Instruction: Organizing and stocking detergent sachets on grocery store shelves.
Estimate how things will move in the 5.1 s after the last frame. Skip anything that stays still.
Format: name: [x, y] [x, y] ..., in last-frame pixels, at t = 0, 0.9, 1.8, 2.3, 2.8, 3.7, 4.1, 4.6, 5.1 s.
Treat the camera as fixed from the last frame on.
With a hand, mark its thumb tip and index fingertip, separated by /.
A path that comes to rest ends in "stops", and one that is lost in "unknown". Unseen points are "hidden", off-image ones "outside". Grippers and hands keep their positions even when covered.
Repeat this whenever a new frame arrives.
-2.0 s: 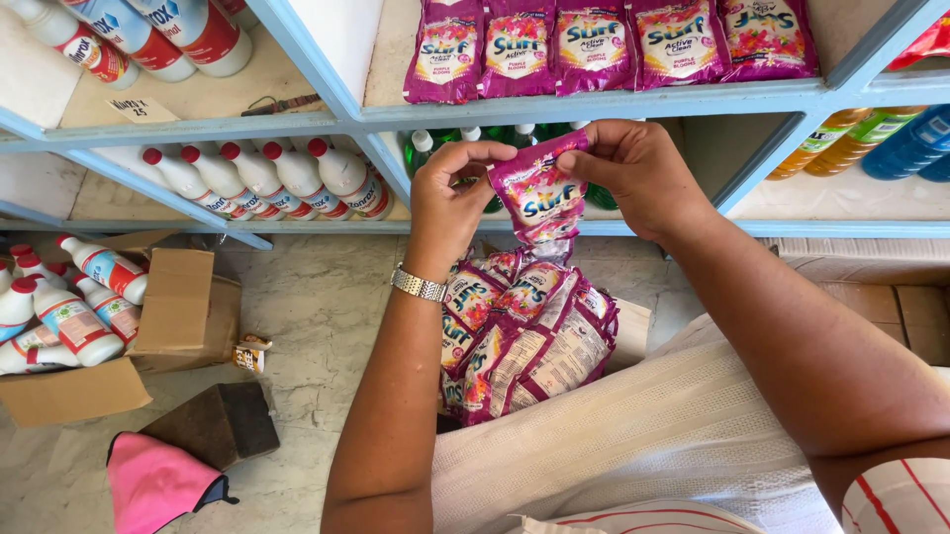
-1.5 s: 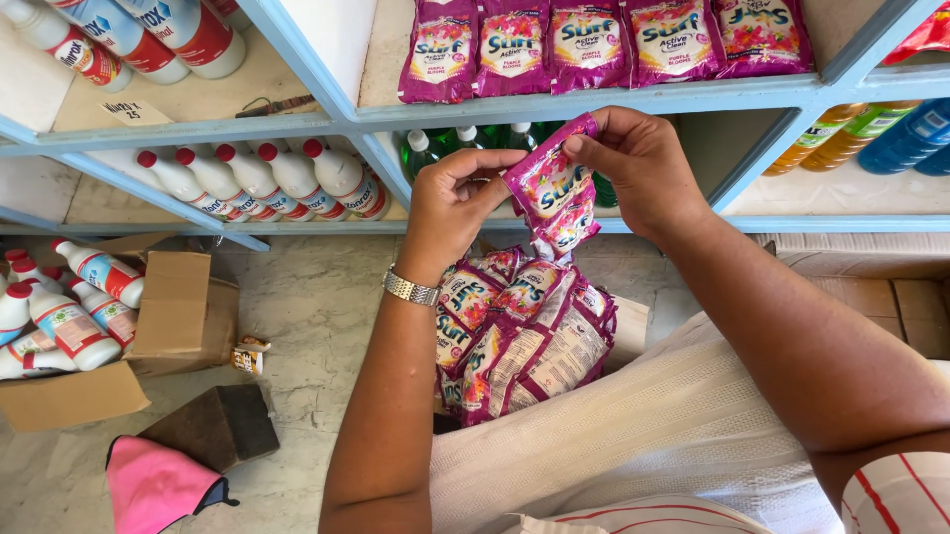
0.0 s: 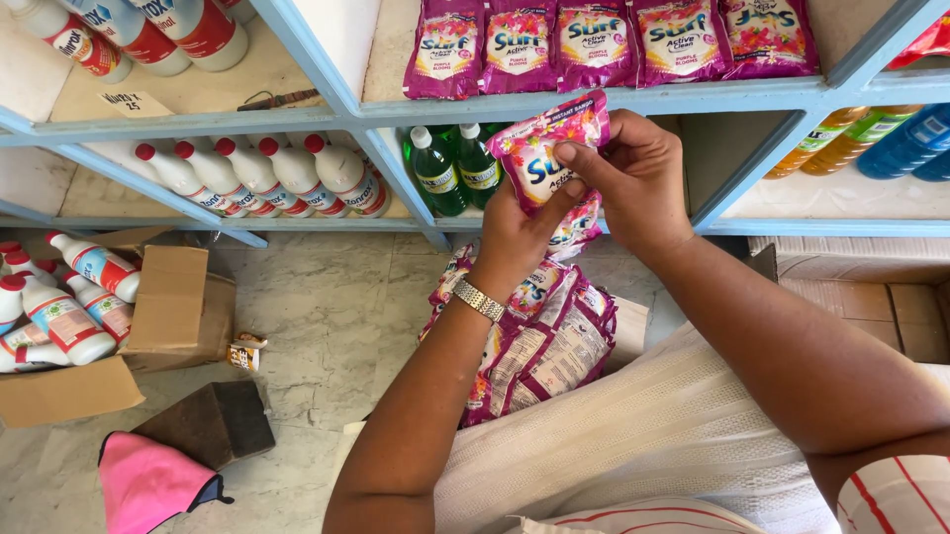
magenta Surf detergent sachet strip: [554, 171] [529, 154] [459, 140] [446, 141] [445, 148] [383, 129] [388, 133] [498, 183] [506, 178]
left hand: [575, 188]/[556, 155] [535, 164]/[530, 146] [454, 133]/[450, 117] [436, 125]/[434, 108] [434, 126]/[431, 107] [331, 113]/[358, 90] [311, 112]/[355, 87] [418, 168]/[461, 155] [406, 140]/[454, 117]
right hand: [565, 149]/[570, 146] [554, 164]/[552, 133] [528, 217]/[526, 201] [504, 241]/[497, 195] [503, 244]/[493, 220] [520, 227]/[515, 220] [531, 206]/[517, 203] [546, 168]/[549, 151] [571, 192]/[593, 175]

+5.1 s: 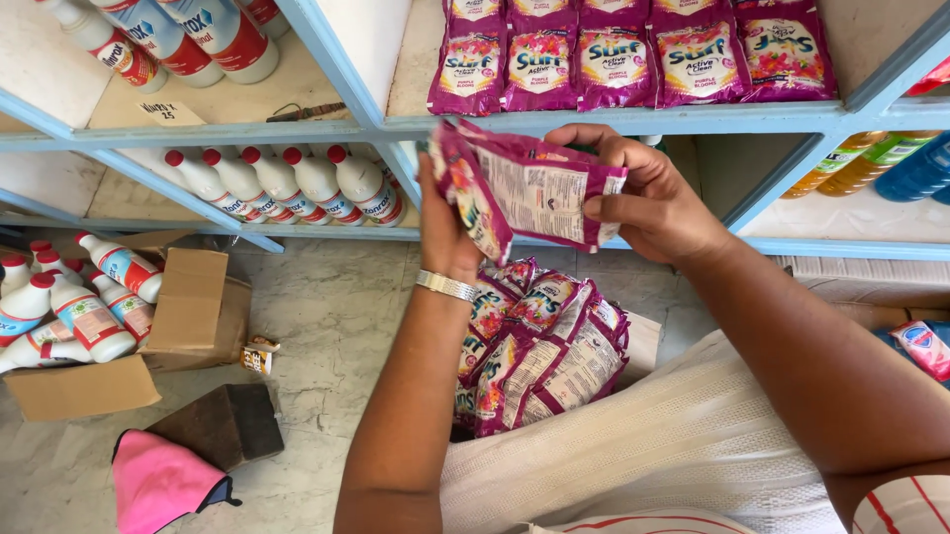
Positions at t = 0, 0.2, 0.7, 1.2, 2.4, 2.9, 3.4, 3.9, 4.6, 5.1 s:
magenta Surf detergent sachet strip: [522, 190] [473, 175] [442, 160] [517, 164] [560, 195] [558, 205] [611, 154] [622, 147] [583, 161] [624, 141]
left hand: [425, 150]/[472, 129] [374, 133]/[419, 102] [425, 146]/[414, 115] [538, 184]/[523, 143] [547, 164]/[570, 125] [538, 161]/[487, 97] [602, 249]/[590, 197] [550, 178]/[517, 140] [509, 154]/[491, 137] [522, 178]/[510, 139]
right hand: [588, 206]/[611, 191] [564, 241]/[576, 219] [529, 255]/[520, 240] [553, 186]/[570, 115] [569, 197]/[592, 139] [555, 195]/[551, 164] [625, 128]/[619, 110] [694, 110]/[652, 107] [634, 136]/[596, 138] [647, 122]/[632, 111]

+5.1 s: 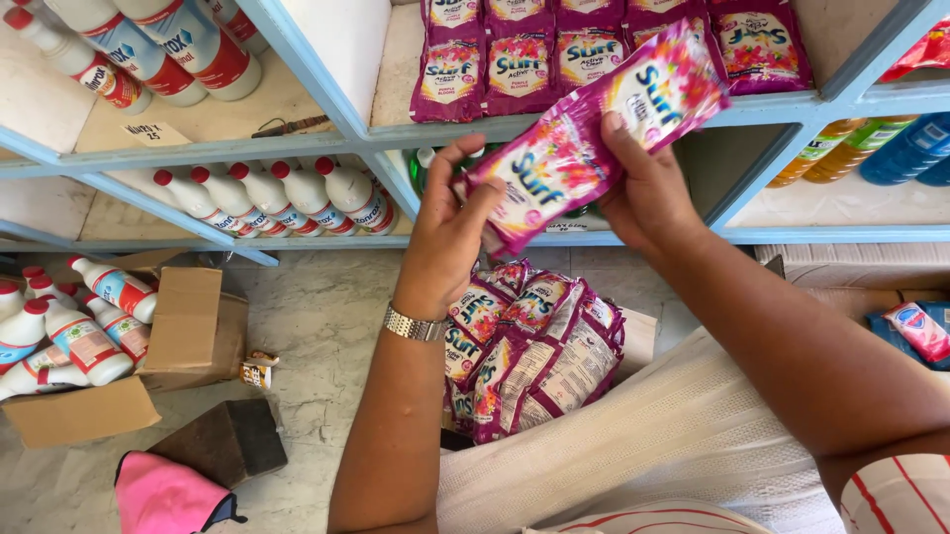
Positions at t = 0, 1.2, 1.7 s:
magenta Surf detergent sachet strip: [594, 139] [401, 37] [402, 22]
left hand: [495, 182]/[482, 144] [368, 102]/[377, 92] [402, 87]/[369, 38]
right hand: [616, 118]/[602, 109] outside outside

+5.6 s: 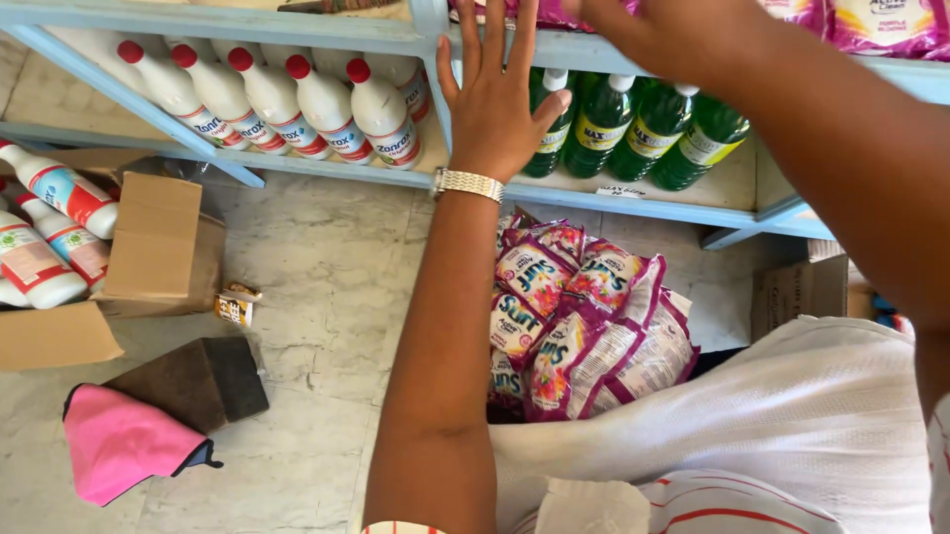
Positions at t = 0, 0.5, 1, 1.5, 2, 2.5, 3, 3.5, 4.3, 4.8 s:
magenta Surf detergent sachet strip: [497, 9] [566, 24] [650, 43] [756, 67] stops
magenta Surf detergent sachet strip: [582, 309] [582, 309] [573, 318] [572, 305] [623, 248] [687, 244] [699, 246] [735, 253] [696, 242] [703, 241]
left hand: [566, 97]/outside [564, 291]/[537, 281] [589, 308]/[548, 291] [571, 243]/[568, 252] [586, 196]/[585, 165] [622, 195]/[612, 146] [635, 209]/[615, 133] [637, 202]/[633, 138] [632, 207]/[636, 162] [639, 206]/[638, 178]
right hand: [591, 44]/[627, 20] [621, 237]/[599, 197] [623, 273]/[597, 247] [627, 265]/[626, 264] [626, 225]/[611, 218] [694, 199]/[717, 179] [693, 189]/[709, 125] [710, 193]/[742, 110] [697, 194]/[694, 167] [704, 191]/[706, 159]

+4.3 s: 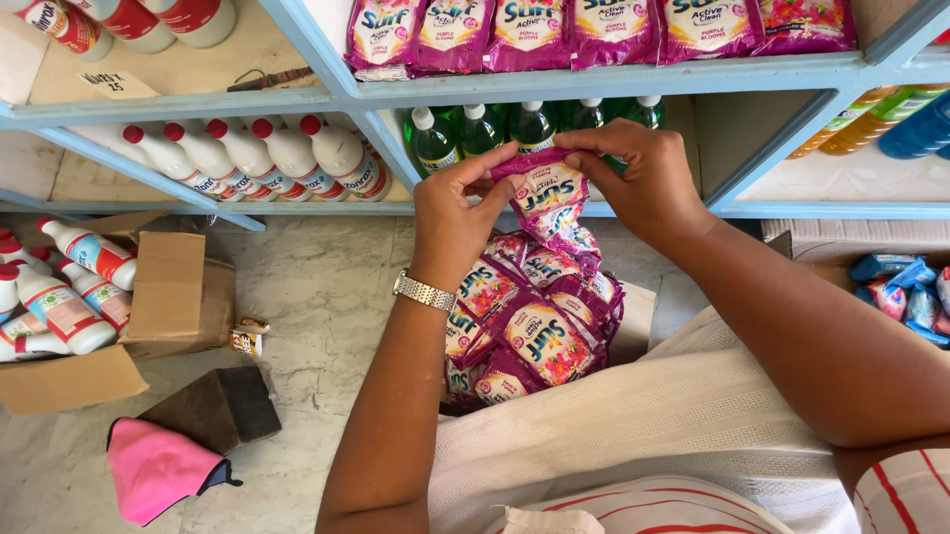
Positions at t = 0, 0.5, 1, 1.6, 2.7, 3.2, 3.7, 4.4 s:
magenta Surf detergent sachet strip: [551, 200] [554, 198] [561, 198] [555, 182] [439, 127] [474, 156] [533, 169] [566, 184]
left hand: [520, 182]/[514, 143] [525, 180]/[518, 156] [556, 182]/[524, 134] [573, 183]/[564, 151] [441, 131]/[442, 111] [437, 127]/[451, 121] [484, 156]/[490, 153] [496, 161]/[504, 173]
right hand: [573, 162]/[563, 139] [575, 159]/[570, 130] [587, 144]/[589, 131] [581, 143]/[597, 97] [519, 222]/[512, 195] [551, 179]/[542, 188] [603, 152]/[590, 161] [588, 153]/[576, 162]

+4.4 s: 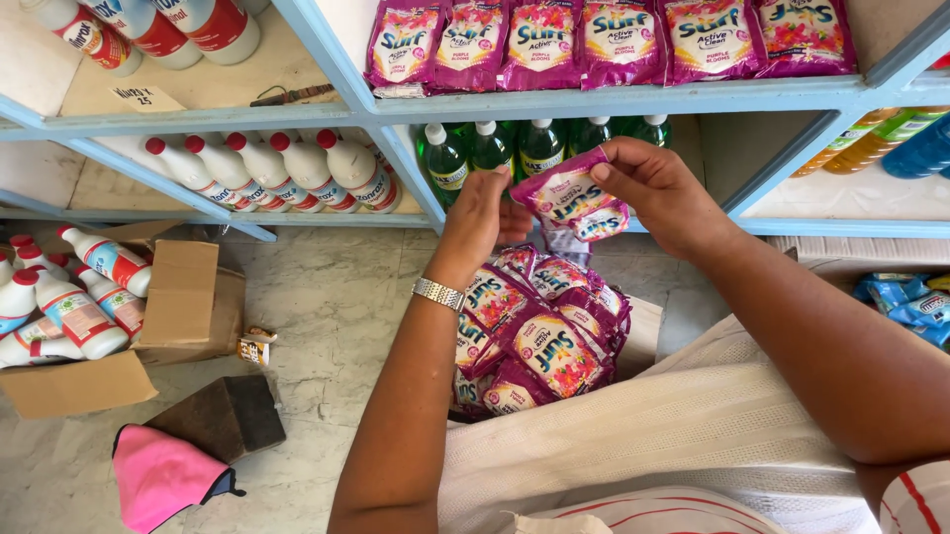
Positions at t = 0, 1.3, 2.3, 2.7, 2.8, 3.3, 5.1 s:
magenta Surf detergent sachet strip: [573, 197] [547, 206] [567, 211] [618, 173] [653, 159] [716, 173] [744, 169]
left hand: [504, 174]/[512, 186] [518, 177]/[521, 165] [552, 174]/[542, 166] [526, 208]/[516, 178] [558, 246]/[545, 194] [553, 200]/[559, 230] [589, 218]/[594, 205]
right hand: [596, 168]/[583, 177] [581, 185]/[571, 176] [572, 212]/[570, 150] [656, 122]/[640, 143] [710, 96]/[687, 120] [837, 113]/[777, 108] unknown

